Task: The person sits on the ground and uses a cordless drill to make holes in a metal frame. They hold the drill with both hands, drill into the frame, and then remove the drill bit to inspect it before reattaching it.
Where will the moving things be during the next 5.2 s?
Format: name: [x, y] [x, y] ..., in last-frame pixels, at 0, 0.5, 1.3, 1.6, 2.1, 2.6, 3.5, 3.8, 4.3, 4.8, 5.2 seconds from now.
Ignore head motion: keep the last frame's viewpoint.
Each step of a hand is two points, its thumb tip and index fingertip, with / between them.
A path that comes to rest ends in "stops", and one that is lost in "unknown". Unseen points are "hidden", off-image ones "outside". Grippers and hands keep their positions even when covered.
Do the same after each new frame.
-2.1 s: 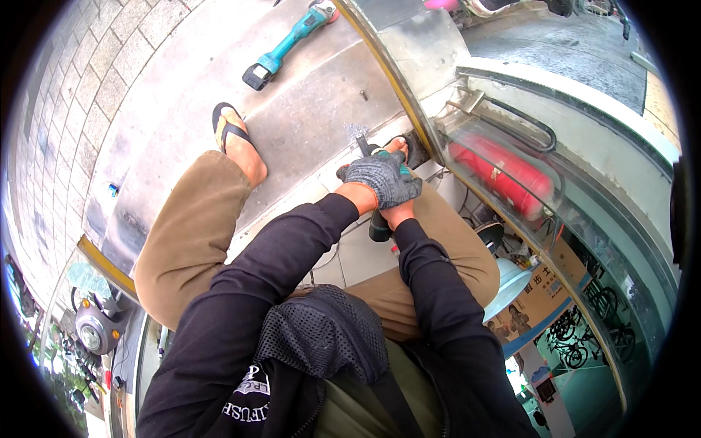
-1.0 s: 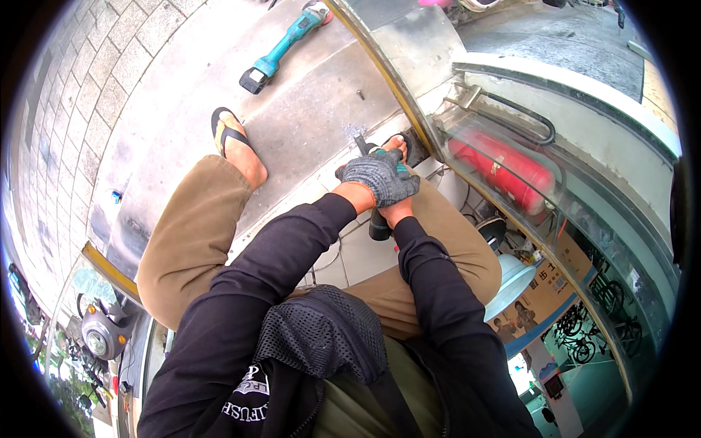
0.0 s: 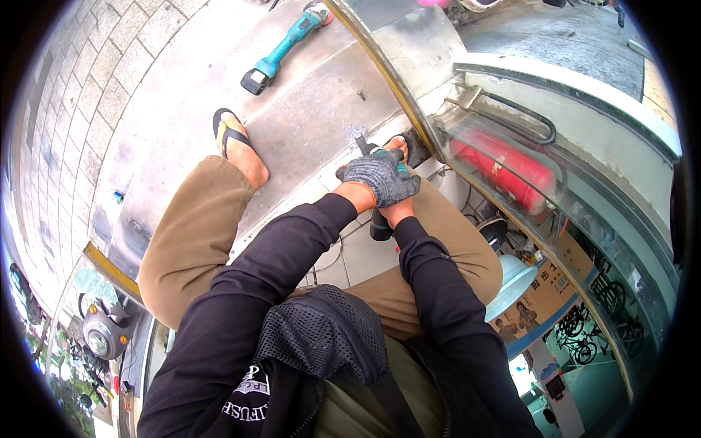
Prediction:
left hand: [415, 183]/[401, 148] [415, 182]/[398, 161] [415, 181]/[398, 158] [413, 181]/[399, 152] [415, 181]/[399, 162] stops

